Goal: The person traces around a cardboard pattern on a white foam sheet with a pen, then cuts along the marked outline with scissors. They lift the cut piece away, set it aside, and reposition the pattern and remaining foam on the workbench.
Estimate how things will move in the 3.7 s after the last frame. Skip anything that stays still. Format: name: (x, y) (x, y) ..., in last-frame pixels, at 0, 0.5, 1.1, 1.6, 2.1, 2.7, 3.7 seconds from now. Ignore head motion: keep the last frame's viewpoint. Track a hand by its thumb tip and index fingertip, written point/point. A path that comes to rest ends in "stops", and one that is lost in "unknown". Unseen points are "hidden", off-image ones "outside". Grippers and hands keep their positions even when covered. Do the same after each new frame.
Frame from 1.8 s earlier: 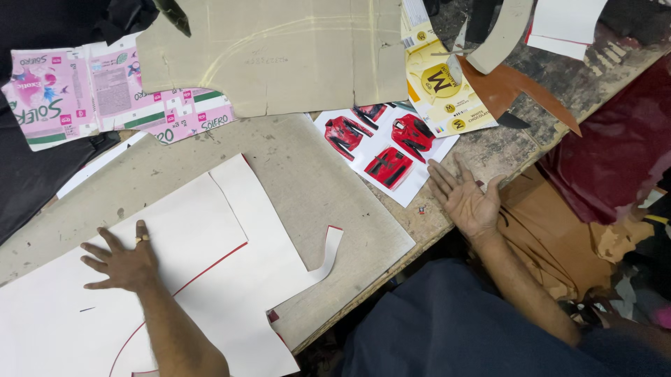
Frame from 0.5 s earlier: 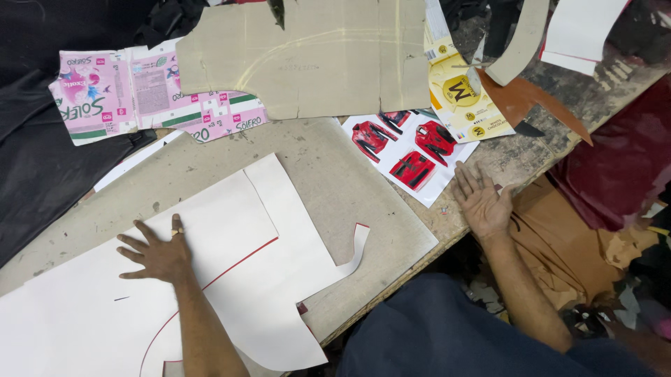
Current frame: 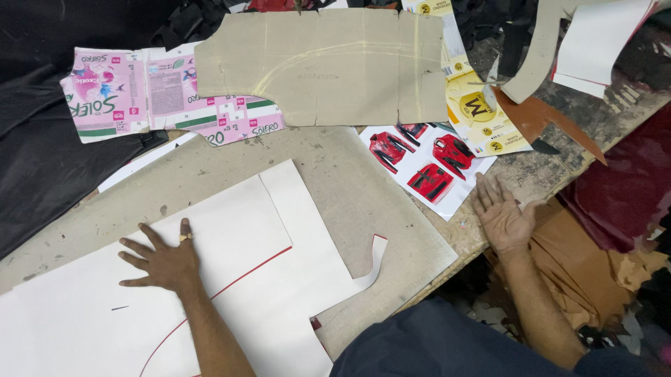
grey cardboard pattern: (326, 67) (326, 67) (326, 67) (326, 67) (326, 67) (326, 67) (348, 33)
left hand: (185, 220)/(139, 223) (185, 207)/(140, 211) (194, 258)/(144, 262) (188, 260)/(137, 263) (191, 256)/(139, 259) (188, 263)/(133, 266) (251, 172)/(193, 177)
right hand: (547, 198)/(495, 174) (535, 183)/(486, 164) (556, 231)/(502, 203) (559, 230)/(506, 203) (560, 227)/(508, 200) (441, 197)/(430, 184) (488, 45)/(485, 43)

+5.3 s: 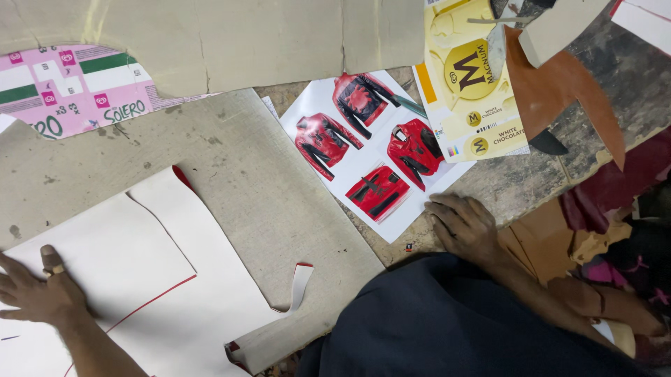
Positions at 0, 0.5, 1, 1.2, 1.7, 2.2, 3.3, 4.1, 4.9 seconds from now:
right hand: (435, 216)/(430, 204) (427, 207)/(421, 195) (428, 212)/(421, 201) (426, 218)/(420, 206) (427, 232)/(421, 221) (426, 251)/(426, 234) (440, 260)/(434, 249) (439, 258)/(433, 248) (445, 265)/(438, 255)

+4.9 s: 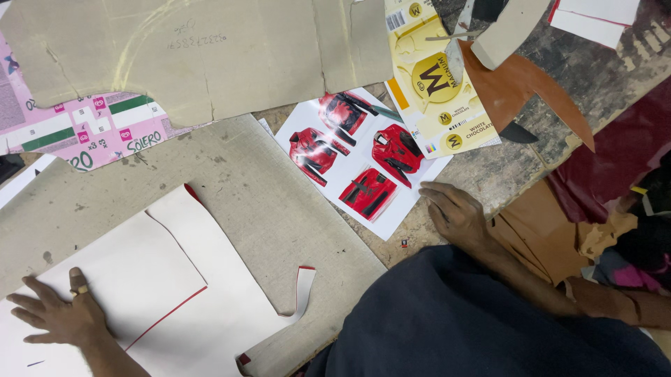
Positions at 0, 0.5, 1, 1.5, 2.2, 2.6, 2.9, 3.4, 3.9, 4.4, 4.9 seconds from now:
teal craft knife: (386, 113) (386, 113) (386, 113) (386, 113) (386, 113) (386, 113) (360, 247) outside outside outside outside
left hand: (77, 264)/(21, 278) (77, 264)/(20, 278) (72, 268)/(16, 282) (69, 274)/(12, 287) (72, 344)/(9, 357) outside outside outside outside outside outside
right hand: (432, 201)/(424, 191) (432, 202)/(423, 192) (430, 205)/(421, 195) (431, 212)/(423, 203) (437, 278)/(430, 270) (390, 267)/(382, 257) (371, 253)/(371, 249) outside outside outside outside

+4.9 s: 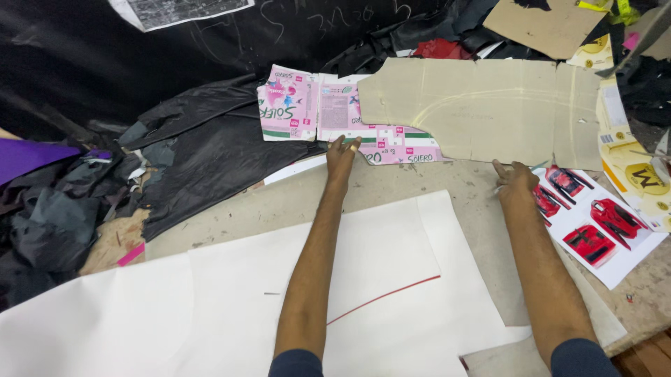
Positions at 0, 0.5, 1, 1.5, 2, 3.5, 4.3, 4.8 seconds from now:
grey cardboard pattern: (484, 110) (477, 86) (342, 235) (355, 253) (384, 253) (346, 264) (350, 265) (353, 265)
teal craft knife: (539, 171) (561, 108) (469, 276) (511, 286) (538, 275) (511, 294) (516, 294) (518, 293)
left hand: (363, 133)/(351, 131) (389, 71)/(389, 69) (226, 292)/(219, 283) (246, 299)/(237, 296) (261, 297)/(253, 293) (241, 303)/(225, 312) stops
right hand: (515, 149)/(515, 153) (539, 90)/(537, 99) (443, 276)/(452, 305) (494, 282)/(490, 287) (508, 277)/(517, 266) (490, 294)/(494, 279) (495, 294)/(498, 282) (498, 292)/(499, 280)

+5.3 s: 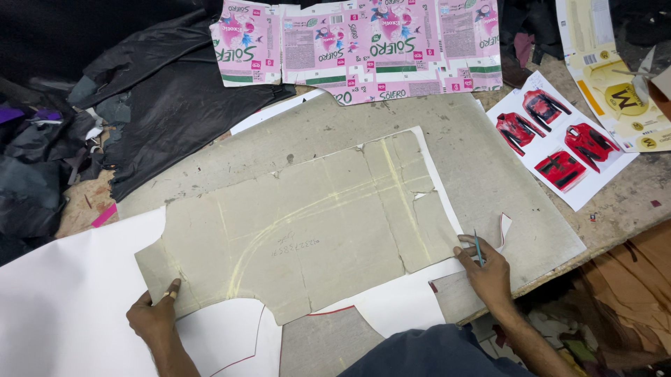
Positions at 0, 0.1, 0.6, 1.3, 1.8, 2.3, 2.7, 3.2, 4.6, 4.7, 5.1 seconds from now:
grey cardboard pattern: (302, 231) (302, 232) (316, 227) (312, 228) (217, 121) (239, 87) stops
teal craft knife: (479, 250) (479, 250) (484, 237) (474, 233) (413, 141) (385, 159) (406, 163) (415, 158) stops
white cut panel with red edge: (223, 333) (223, 333) (223, 333) (223, 333) (223, 333) (272, 229) (277, 225) (281, 223) (296, 219) stops
left hand: (179, 284)/(162, 291) (178, 284)/(163, 290) (179, 274)/(165, 278) (161, 269)/(151, 270) (35, 192)/(9, 204) (183, 229)/(171, 231) (179, 226)/(166, 230) (184, 223)/(172, 227) (189, 225)/(184, 228) (190, 225)/(185, 228) (228, 207)/(211, 194)
right hand: (457, 251)/(460, 239) (457, 250)/(460, 240) (461, 241)/(465, 244) (450, 242)/(454, 240) (398, 144)/(406, 136) (378, 176)/(392, 174) (389, 175)/(400, 177) (397, 171)/(406, 173) (404, 172)/(420, 173) stops

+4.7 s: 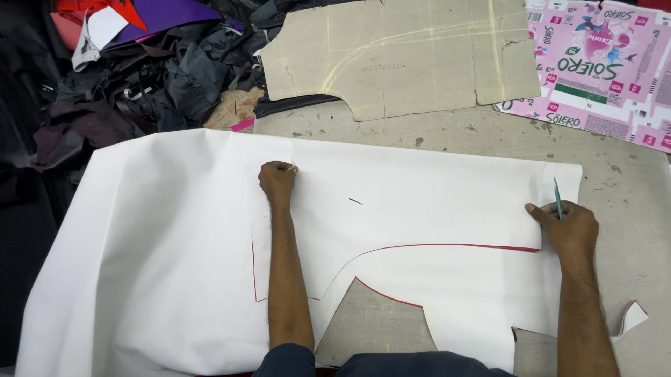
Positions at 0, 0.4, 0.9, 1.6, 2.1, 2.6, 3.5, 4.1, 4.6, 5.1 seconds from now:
teal craft knife: (559, 201) (555, 202) (411, 156) (297, 129) (355, 139) (406, 143) (350, 140) (434, 151) (553, 164) (642, 172)
left hand: (296, 167)/(290, 168) (335, 166)/(326, 148) (344, 169)/(318, 146) (341, 166)/(299, 138) (344, 169)/(299, 142) (348, 175)/(317, 148) (349, 172)/(325, 146) (353, 174)/(328, 149) (360, 175)/(333, 148) (376, 171)/(350, 142)
right hand: (527, 210)/(544, 220) (527, 210)/(544, 220) (424, 169)/(418, 158) (302, 133)/(297, 124) (367, 145)/(357, 133) (421, 149)/(405, 141) (360, 144)/(350, 133) (445, 158)/(433, 146) (572, 174)/(552, 159) (665, 183)/(648, 168)

